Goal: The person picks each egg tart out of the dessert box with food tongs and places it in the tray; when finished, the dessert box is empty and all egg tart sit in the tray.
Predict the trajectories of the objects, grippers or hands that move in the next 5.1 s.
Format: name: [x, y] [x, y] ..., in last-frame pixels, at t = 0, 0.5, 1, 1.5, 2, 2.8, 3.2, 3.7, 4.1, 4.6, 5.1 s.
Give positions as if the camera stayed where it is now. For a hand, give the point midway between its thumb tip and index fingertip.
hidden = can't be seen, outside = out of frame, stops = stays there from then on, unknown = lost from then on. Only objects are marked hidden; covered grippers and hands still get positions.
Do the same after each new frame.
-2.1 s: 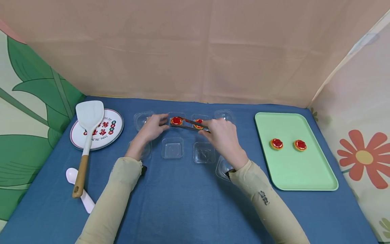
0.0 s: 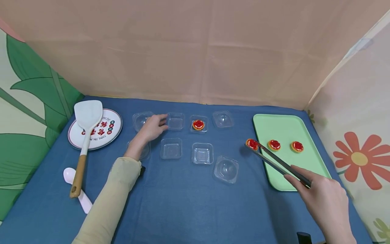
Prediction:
dark metal food tongs: [282, 165] [301, 181] [306, 188] [309, 192] [312, 192] [290, 159] [264, 144] [248, 134] [237, 132] [226, 129] [219, 129]
red-topped egg tart: [252, 144] [274, 158] [278, 164] [281, 167] stops
left hand: [165, 120] [165, 120] [165, 120] [165, 120] [165, 121] [174, 115] [182, 117] [185, 118] [188, 120] [191, 121] [192, 122]
right hand: [287, 173] [310, 191] [316, 200] [318, 206] [323, 206] [297, 171] [268, 153] [254, 142] [244, 139] [233, 137] [227, 134]

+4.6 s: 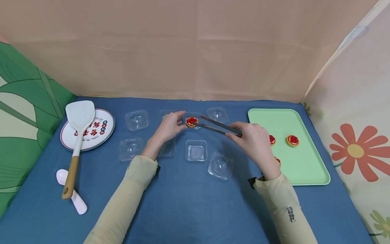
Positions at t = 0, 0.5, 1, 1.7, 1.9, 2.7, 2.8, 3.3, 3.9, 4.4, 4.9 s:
dark metal food tongs: [218, 126] [212, 126] [210, 125] [208, 124] [208, 124] [209, 124] [209, 124] [216, 125] [234, 126] [254, 131] [283, 143]
red-topped egg tart: [192, 122] [192, 122] [190, 120] [190, 121] [190, 121] [191, 120] [190, 119] [195, 118] [209, 115] [227, 118] [252, 124]
right hand: [226, 133] [220, 131] [216, 129] [213, 129] [213, 129] [215, 128] [215, 128] [222, 129] [240, 131] [260, 136] [290, 149]

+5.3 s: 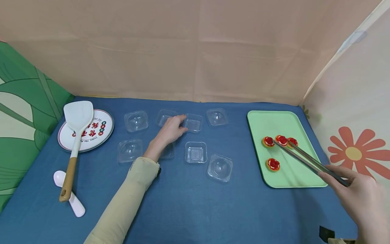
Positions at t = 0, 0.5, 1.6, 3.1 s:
dark metal food tongs: [314, 163] [331, 184] [331, 188] [244, 156]
red-topped egg tart: [281, 140] [298, 160] [297, 163] [298, 164]
right hand: [323, 172] [338, 194] [341, 200] [250, 168]

